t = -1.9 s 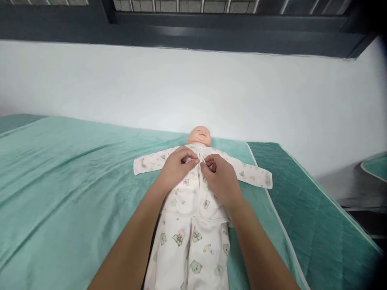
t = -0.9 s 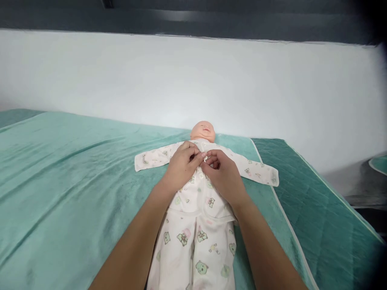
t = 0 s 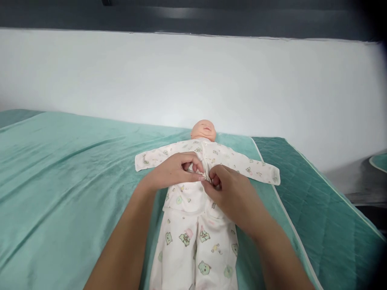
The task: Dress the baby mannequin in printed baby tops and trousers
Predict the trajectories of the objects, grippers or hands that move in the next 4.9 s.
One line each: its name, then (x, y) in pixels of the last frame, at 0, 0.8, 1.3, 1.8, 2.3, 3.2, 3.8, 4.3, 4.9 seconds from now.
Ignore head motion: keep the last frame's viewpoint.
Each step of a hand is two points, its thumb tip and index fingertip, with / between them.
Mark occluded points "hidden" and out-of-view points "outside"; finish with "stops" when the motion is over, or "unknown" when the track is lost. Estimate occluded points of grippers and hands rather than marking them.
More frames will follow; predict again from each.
white printed baby top: (204, 169) (202, 172) (201, 173) (200, 170) (200, 174) (199, 173) (201, 174) (203, 173) (203, 177)
left hand: (206, 177)/(202, 175) (207, 176)/(204, 177) (208, 177)/(204, 177) (210, 179)/(205, 175) (201, 179)/(205, 174) (198, 155)/(209, 148) (205, 158)/(209, 147) (202, 155)/(209, 148) (147, 168)/(142, 154)
right hand: (208, 181)/(217, 186) (209, 174)/(210, 176) (209, 176)/(209, 176) (204, 183)/(205, 182) (208, 172)/(209, 174) (212, 168)/(208, 161) (209, 157)/(203, 146) (212, 151)/(207, 143) (261, 180)/(264, 168)

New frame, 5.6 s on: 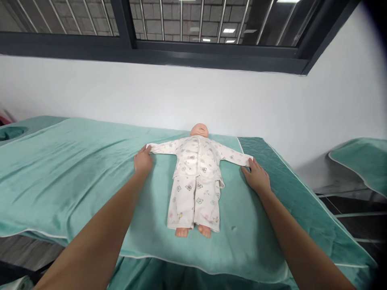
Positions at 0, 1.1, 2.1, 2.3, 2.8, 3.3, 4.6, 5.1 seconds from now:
left hand: (147, 155)/(150, 146) (149, 162)/(145, 157) (149, 162)/(145, 157) stops
right hand: (244, 166)/(249, 158) (208, 187)/(203, 178) (194, 188)/(186, 183) (215, 187)/(212, 177) (208, 179)/(204, 179) (205, 214)/(201, 205) (215, 231)/(212, 222) (217, 233)/(215, 229)

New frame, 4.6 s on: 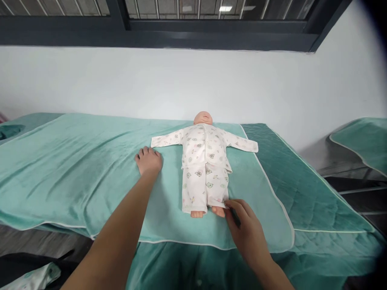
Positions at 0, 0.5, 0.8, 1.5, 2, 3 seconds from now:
right hand: (227, 210)/(223, 203) (232, 211)/(230, 207) (224, 210)/(217, 198) (229, 222)/(225, 214) (237, 207)/(234, 204) (222, 143)/(218, 146)

